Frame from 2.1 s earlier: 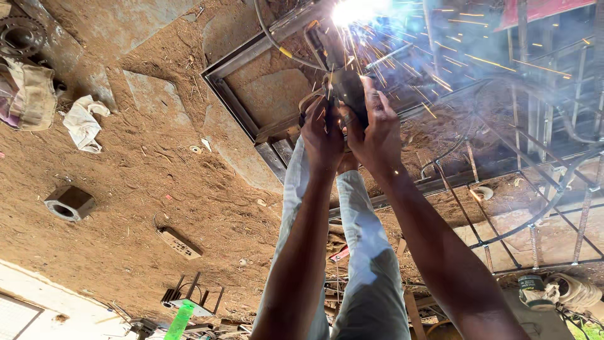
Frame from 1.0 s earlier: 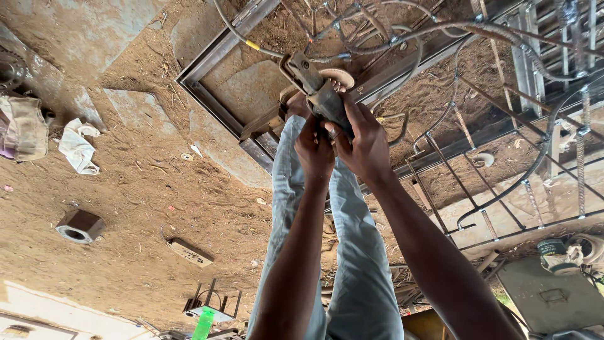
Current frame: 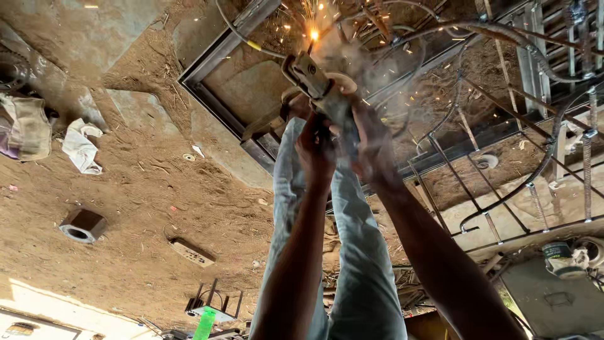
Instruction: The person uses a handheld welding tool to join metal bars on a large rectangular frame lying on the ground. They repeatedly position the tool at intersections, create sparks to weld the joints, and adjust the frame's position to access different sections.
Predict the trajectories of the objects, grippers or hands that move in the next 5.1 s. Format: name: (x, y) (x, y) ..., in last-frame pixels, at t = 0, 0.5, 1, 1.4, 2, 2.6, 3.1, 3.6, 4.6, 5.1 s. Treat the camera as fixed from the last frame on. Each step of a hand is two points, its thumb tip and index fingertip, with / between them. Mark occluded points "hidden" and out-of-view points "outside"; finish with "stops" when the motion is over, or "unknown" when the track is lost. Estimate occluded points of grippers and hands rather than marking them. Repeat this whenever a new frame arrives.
welding electrode holder: (323, 94) (340, 76) (346, 69) (337, 89) (341, 80) (351, 84) (342, 81) (343, 88) (434, 70) (441, 69)
left hand: (323, 120)/(326, 109) (336, 114)/(329, 98) (343, 105)/(340, 88) (339, 119)/(339, 105) (336, 109)/(338, 99) (338, 111)/(332, 99) (338, 109)/(335, 99) (334, 113)/(338, 108) (404, 99)/(406, 91) (406, 90)/(408, 83)
right hand: (342, 130)/(353, 99) (347, 115)/(367, 77) (354, 103)/(375, 68) (346, 123)/(363, 84) (349, 111)/(365, 74) (351, 103)/(368, 69) (353, 107)/(367, 71) (358, 120)/(378, 83) (438, 111)/(471, 83) (443, 100)/(480, 75)

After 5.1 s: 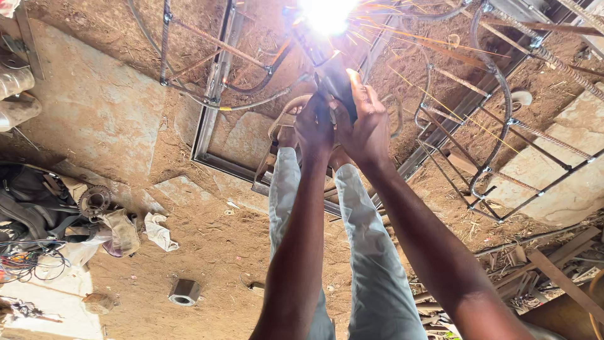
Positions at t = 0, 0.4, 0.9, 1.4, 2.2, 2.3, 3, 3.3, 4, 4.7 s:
welding electrode holder: (332, 74) (330, 71) (334, 76) (330, 68) (377, 45) (381, 36) (384, 28) (384, 26) (390, 30) (422, 170)
left hand: (322, 100)/(326, 92) (323, 97)/(325, 88) (324, 100)/(321, 88) (324, 98)/(324, 91) (367, 96)/(362, 76) (366, 88)/(355, 65) (367, 73)/(356, 53) (367, 75)/(363, 51) (360, 80)/(360, 51) (384, 203)/(388, 185)
right hand: (335, 102)/(353, 67) (335, 102)/(352, 70) (334, 101)/(353, 68) (335, 101)/(354, 69) (380, 94)/(404, 62) (382, 88)/(411, 48) (384, 71)/(416, 31) (380, 67)/(412, 34) (387, 64)/(418, 35) (395, 179)/(405, 167)

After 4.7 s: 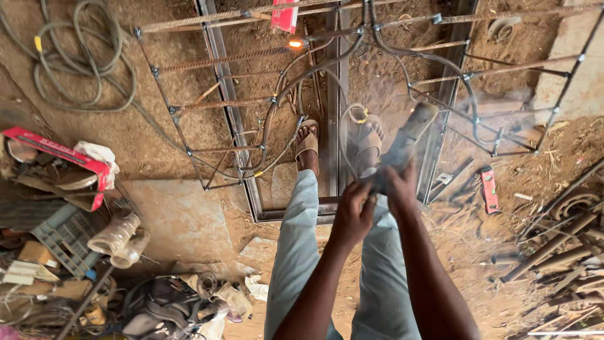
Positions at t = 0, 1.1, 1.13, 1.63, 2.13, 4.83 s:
welding electrode holder: (402, 149) (439, 84) (435, 79) (436, 115) (386, 160) (373, 144)
left hand: (373, 196)/(371, 179) (326, 200)/(325, 189) (326, 200)/(324, 189) (323, 200)/(321, 188) (314, 153)/(309, 150) unknown
right hand: (385, 166)/(396, 149) (423, 106)/(434, 108) (423, 106)/(433, 108) (420, 134)/(426, 133) (377, 162)/(377, 164) (364, 151)/(382, 148)

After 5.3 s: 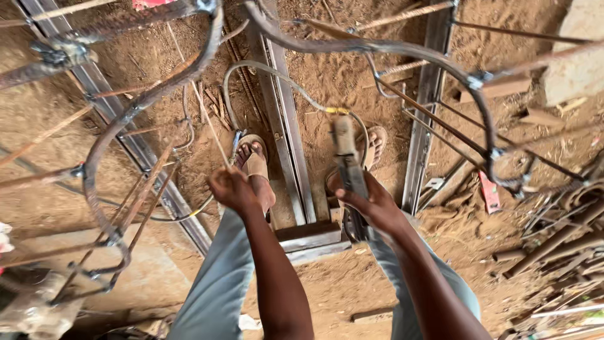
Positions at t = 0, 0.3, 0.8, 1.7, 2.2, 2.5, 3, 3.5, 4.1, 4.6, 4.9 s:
welding electrode holder: (349, 172) (342, 175) (423, 200) (527, 252) outside (598, 239) outside outside outside outside outside
long welding electrode rod: (201, 104) (228, 155) (284, 262) (451, 259) outside outside outside outside outside hidden hidden
left hand: (228, 169)/(224, 167) (278, 236)/(279, 228) (257, 281)/(265, 265) (435, 258)/(428, 242) outside outside/(595, 228) outside outside outside outside unknown
right hand: (340, 197)/(352, 173) (341, 205)/(350, 168) (410, 246)/(411, 208) (507, 309)/(494, 249) outside/(597, 266) (584, 279)/(551, 242) outside outside outside outside outside

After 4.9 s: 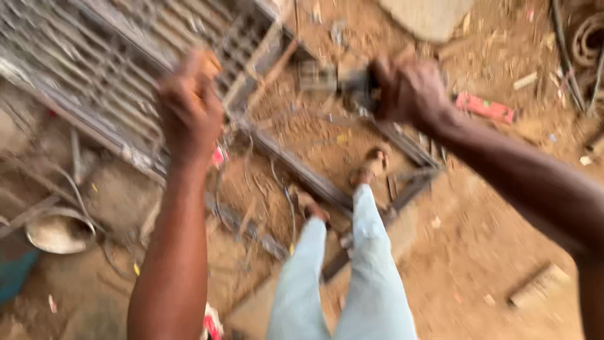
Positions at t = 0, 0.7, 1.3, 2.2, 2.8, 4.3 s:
welding electrode holder: (347, 81) (329, 97) (311, 91) (305, 88) (317, 55) (330, 177)
long welding electrode rod: (219, 100) (215, 141) (269, 208) (275, 144) (251, 127) (263, 193)
left hand: (215, 62)/(226, 61) (250, 161)/(261, 160) (251, 151)/(266, 156) (252, 143)/(271, 151) (241, 153)/(240, 148) (240, 214)/(244, 201)
right hand: (371, 85)/(388, 73) (339, 125)/(342, 104) (327, 111)/(331, 85) (320, 109)/(321, 86) (325, 101)/(332, 89) (338, 206)/(340, 178)

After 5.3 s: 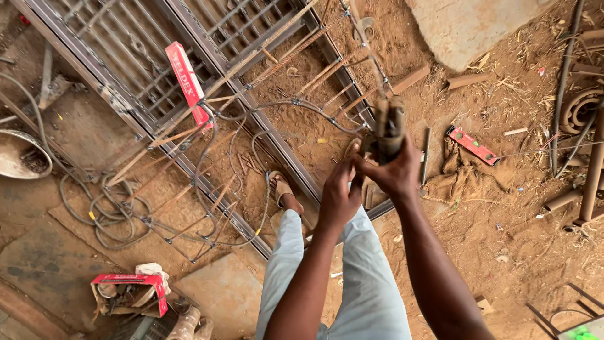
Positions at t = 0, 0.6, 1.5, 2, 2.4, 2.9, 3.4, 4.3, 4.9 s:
welding electrode holder: (388, 132) (366, 114) (372, 105) (373, 101) (354, 135) (313, 184) (327, 183) (335, 179) (305, 199)
long welding electrode rod: (368, 52) (347, 38) (352, 33) (352, 32) (304, 76) (267, 129) (277, 125) (286, 121) (259, 138)
left hand: (359, 174)/(355, 152) (348, 149)/(350, 144) (348, 146)/(349, 139) (348, 145)/(349, 137) (340, 176)/(337, 174) (309, 220)/(310, 219) (304, 214)/(305, 213) (315, 211)/(309, 199) (305, 227)/(305, 221)
right hand: (357, 156)/(383, 131) (346, 135)/(369, 120) (349, 128)/(370, 105) (350, 127)/(370, 106) (332, 166)/(352, 137) (301, 212)/(317, 182) (308, 200)/(323, 180) (322, 194)/(337, 177) (295, 220)/(308, 189)

